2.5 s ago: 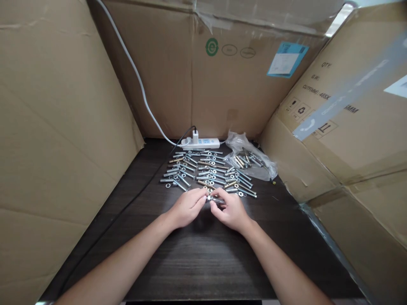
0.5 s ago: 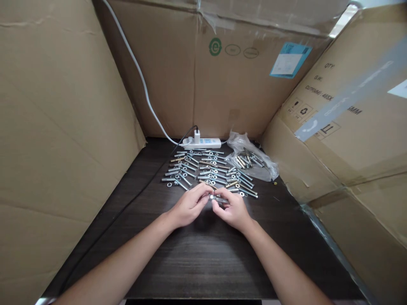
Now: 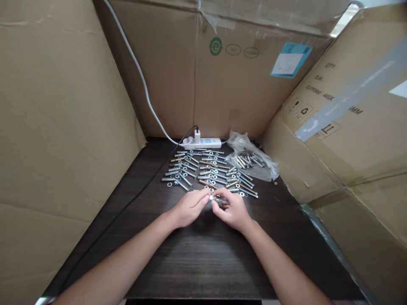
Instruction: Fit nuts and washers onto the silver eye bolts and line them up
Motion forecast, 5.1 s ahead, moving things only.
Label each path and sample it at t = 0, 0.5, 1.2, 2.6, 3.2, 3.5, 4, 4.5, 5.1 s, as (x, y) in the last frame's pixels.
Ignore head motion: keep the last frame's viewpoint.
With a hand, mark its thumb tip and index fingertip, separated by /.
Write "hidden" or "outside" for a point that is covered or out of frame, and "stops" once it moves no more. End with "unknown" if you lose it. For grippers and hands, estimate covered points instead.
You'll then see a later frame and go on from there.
silver bolt: (219, 200) (219, 199) (218, 201) (218, 198) (218, 199) (218, 199) (218, 198) (229, 206) (233, 207)
left hand: (210, 197)/(208, 205) (209, 196)/(213, 199) (209, 196)/(209, 203) (209, 192)/(206, 202) (208, 193)/(207, 200) (210, 192)/(209, 201) (213, 194)/(211, 197) (231, 210)/(232, 214) (197, 206)/(194, 209)
right hand: (213, 203)/(213, 199) (213, 204)/(212, 198) (213, 204)/(211, 199) (210, 201)/(207, 194) (210, 200)/(207, 193) (209, 201)/(207, 194) (211, 200)/(209, 192) (223, 209)/(219, 193) (239, 214)/(228, 207)

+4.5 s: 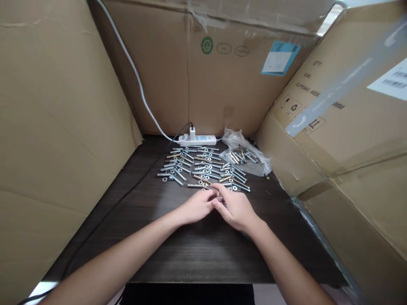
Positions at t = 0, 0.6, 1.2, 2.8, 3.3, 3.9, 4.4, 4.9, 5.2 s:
silver bolt: (219, 197) (224, 200) (172, 187) (177, 186) (177, 186) (177, 186) (177, 186) hidden hidden
silver bolt sleeve: hidden (189, 197) (168, 184) hidden hidden hidden hidden (164, 175) (164, 175)
left hand: (221, 202)/(222, 205) (189, 199)/(187, 202) (157, 189)/(158, 186) (159, 186)/(163, 184) (155, 187)/(160, 184) (157, 169)/(156, 167) (169, 167)/(170, 173) (176, 173)/(178, 182) (177, 174)/(180, 183)
right hand: (213, 201)/(211, 187) (230, 206)/(220, 200) (176, 192)/(172, 192) unknown

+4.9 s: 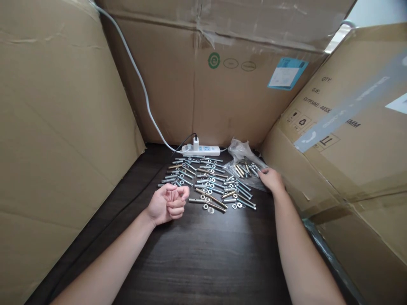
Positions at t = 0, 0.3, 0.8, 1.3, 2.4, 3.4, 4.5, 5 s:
silver bolt: hidden (262, 172) (231, 175) (209, 202) (210, 204) (212, 207) stops
left hand: (178, 188)/(181, 199) (180, 189)/(182, 199) (195, 193)/(195, 193) (206, 206)/(206, 201) (202, 204)/(204, 205) (205, 203)/(203, 210) (208, 207)/(205, 209) (208, 207)/(206, 207)
right hand: (259, 173)/(260, 173) (260, 170)/(261, 175) (239, 178)/(238, 185) (211, 201)/(210, 206) (206, 209)/(204, 204) (209, 212)/(207, 208) stops

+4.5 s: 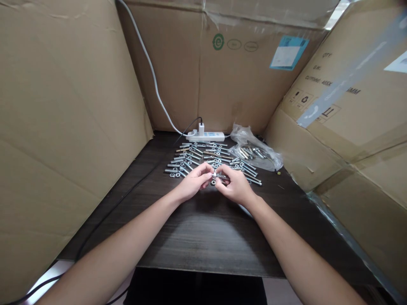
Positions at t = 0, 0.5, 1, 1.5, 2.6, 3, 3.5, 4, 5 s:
silver bolt: (221, 176) (221, 177) (220, 176) (220, 178) (216, 178) (216, 179) (217, 179) (219, 177) (225, 166)
small silver nut: (214, 175) (214, 175) (213, 174) (212, 177) (207, 181) (206, 182) (206, 183) (205, 184) hidden
left hand: (215, 174)/(213, 178) (215, 175)/(213, 177) (215, 174)/(212, 179) (213, 173)/(213, 179) (211, 171)/(211, 182) (210, 172)/(210, 181) (210, 174)/(211, 181) (214, 177)/(213, 181) (207, 172)/(203, 177)
right hand: (217, 181)/(216, 176) (217, 181)/(215, 176) (217, 181)/(215, 176) (217, 182)/(215, 177) (212, 181)/(207, 175) (211, 181)/(206, 176) (211, 181)/(208, 178) (212, 177)/(213, 177) (228, 167)/(224, 167)

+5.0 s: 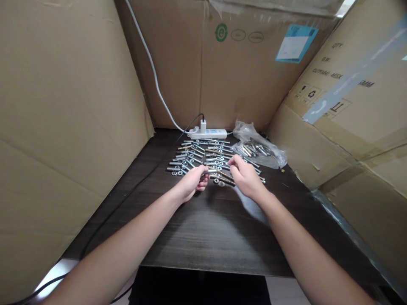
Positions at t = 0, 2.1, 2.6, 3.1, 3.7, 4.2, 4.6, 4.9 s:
silver bolt: (228, 164) hidden hidden (297, 158) (275, 174) stops
silver bolt sleeve: (210, 171) (212, 175) (214, 178) (224, 178) (248, 174) (249, 179) (247, 178) (244, 178)
left hand: (209, 170)/(206, 176) (212, 173)/(205, 180) (213, 175)/(206, 180) (223, 177)/(218, 184) (250, 179)/(247, 178) (247, 183)/(243, 182) (246, 182)/(242, 179) (258, 199)/(259, 199)

